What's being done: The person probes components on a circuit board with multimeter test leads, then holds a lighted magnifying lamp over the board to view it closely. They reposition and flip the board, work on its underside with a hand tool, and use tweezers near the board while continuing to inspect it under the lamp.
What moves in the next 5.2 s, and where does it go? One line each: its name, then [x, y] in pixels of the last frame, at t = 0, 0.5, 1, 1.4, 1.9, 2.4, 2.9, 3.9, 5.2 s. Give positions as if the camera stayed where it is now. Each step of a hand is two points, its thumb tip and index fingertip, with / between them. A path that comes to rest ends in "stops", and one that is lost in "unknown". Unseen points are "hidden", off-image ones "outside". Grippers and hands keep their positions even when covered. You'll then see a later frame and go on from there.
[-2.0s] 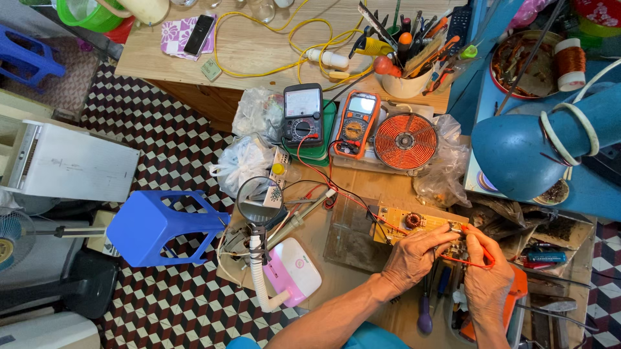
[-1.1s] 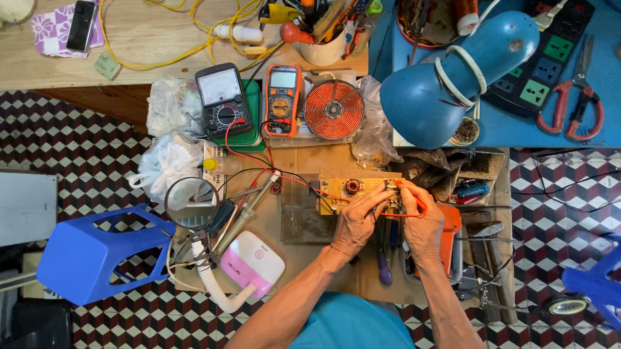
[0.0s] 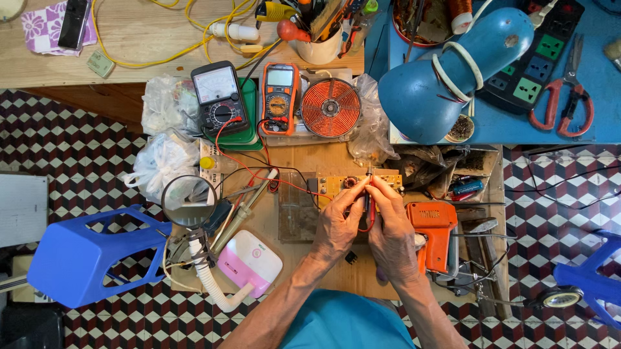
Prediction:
red multimeter test probe: [373, 204] [369, 215] [368, 207] [350, 223] [369, 209] [342, 206] [347, 216] [342, 233] [325, 233]
black multimeter test probe: [365, 201] [358, 209] [352, 217] [347, 224] [348, 232] [326, 221] [330, 224] [336, 237] [363, 214]
left hand: [363, 198]/[365, 176] [339, 229]/[340, 212] [366, 236]/[362, 215] [355, 237]/[354, 211] [352, 240]/[342, 217] [328, 228]/[327, 216] [335, 231]/[351, 235] [342, 245]/[354, 262] [319, 248]/[334, 266]
right hand: [372, 207]/[368, 186] [369, 215]/[370, 200] [356, 208]/[358, 204] [358, 207]/[345, 216] [355, 207]/[356, 205] [356, 202]/[343, 201] [360, 201]/[339, 198] [340, 215]/[337, 214] [395, 177]/[386, 181]

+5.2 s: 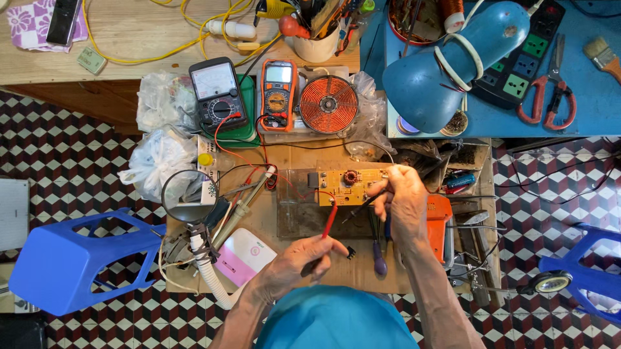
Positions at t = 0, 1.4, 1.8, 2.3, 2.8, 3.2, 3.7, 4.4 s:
red multimeter test probe: [329, 223] [363, 175] stops
black multimeter test probe: [365, 205] [399, 205] [417, 188] [410, 189] stops
left hand: [325, 238]/[339, 256] [375, 172]/[376, 168] [375, 174]/[374, 169] stops
right hand: [396, 168]/[387, 173] [386, 200]/[388, 190] [403, 182]/[405, 175] [398, 183]/[398, 176] stops

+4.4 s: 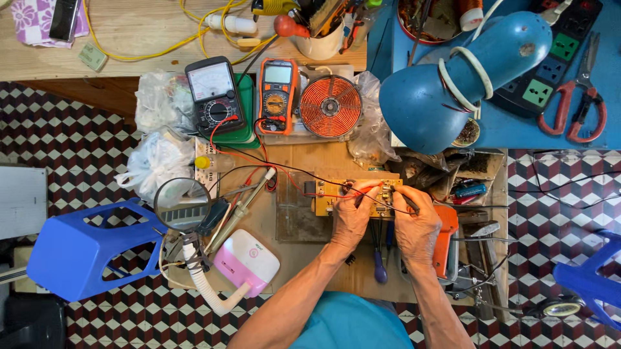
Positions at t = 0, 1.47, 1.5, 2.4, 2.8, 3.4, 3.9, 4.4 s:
red multimeter test probe: [363, 190] [372, 198] [373, 197] [355, 205] [288, 241] [277, 231] stops
black multimeter test probe: [409, 204] [416, 203] [417, 202] [413, 220] [316, 259] [310, 246] stops
left hand: [376, 191]/[376, 183] [377, 198]/[383, 187] [377, 199]/[384, 187] [368, 202]/[371, 193] [277, 227]/[293, 221] [306, 223]/[301, 217] [316, 212]/[310, 205] [312, 209]/[313, 196]
right hand: [398, 194]/[400, 188] [401, 194]/[404, 187] [401, 193]/[403, 187] [403, 210]/[406, 200] [320, 265]/[320, 254] [411, 191]/[410, 189] [407, 190]/[404, 192] [413, 187]/[406, 185]

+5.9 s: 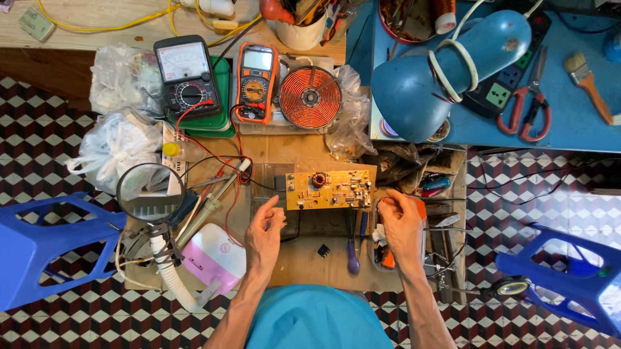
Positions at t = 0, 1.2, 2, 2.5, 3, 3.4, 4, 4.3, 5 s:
yellow circuit board: [328, 189] [328, 189] [328, 189] [328, 189] [328, 189] [328, 189] [330, 188] [333, 187] [343, 175]
black lighted magnifier with clip stand: [510, 287] [518, 292] [500, 315] [424, 225] [509, 213] [535, 231] [419, 187] [406, 184] [383, 166]
left hand: [280, 213]/[277, 199] [311, 260]/[317, 258] [471, 319]/[476, 287] [426, 237]/[437, 227] [412, 243]/[416, 231] [420, 301]/[424, 284] [341, 211]/[347, 165] [343, 209]/[349, 169] [367, 196]/[356, 150]
right hand: [383, 204]/[389, 193] [466, 283]/[468, 283] [461, 321]/[455, 313] [426, 269]/[417, 260] [488, 266]/[479, 262] [502, 281]/[491, 275] [410, 231]/[398, 222] [402, 226]/[385, 229] [383, 208]/[368, 209]

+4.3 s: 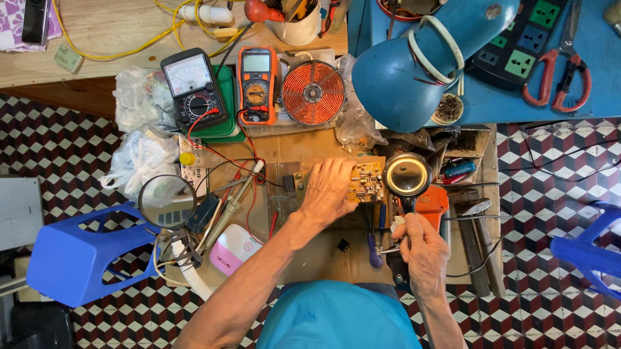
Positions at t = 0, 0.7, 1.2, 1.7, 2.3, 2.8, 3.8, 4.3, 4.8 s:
yellow circuit board: [341, 182] [346, 170] [342, 162] [344, 162] [345, 164] stops
black lighted magnifier with clip stand: [407, 175] [379, 161] [374, 155] [380, 155] [381, 158] [382, 159] [385, 163] stops
left hand: [352, 204]/[354, 163] [373, 190]/[357, 143] [367, 177]/[351, 135] [366, 181]/[352, 133] [362, 184]/[353, 137] [361, 187]/[354, 137] stops
right hand: [413, 218]/[396, 222] [390, 201]/[376, 203] [386, 197]/[372, 193] [390, 197]/[375, 194] [389, 201]/[374, 199] [391, 202]/[375, 200] [393, 205]/[377, 202] stops

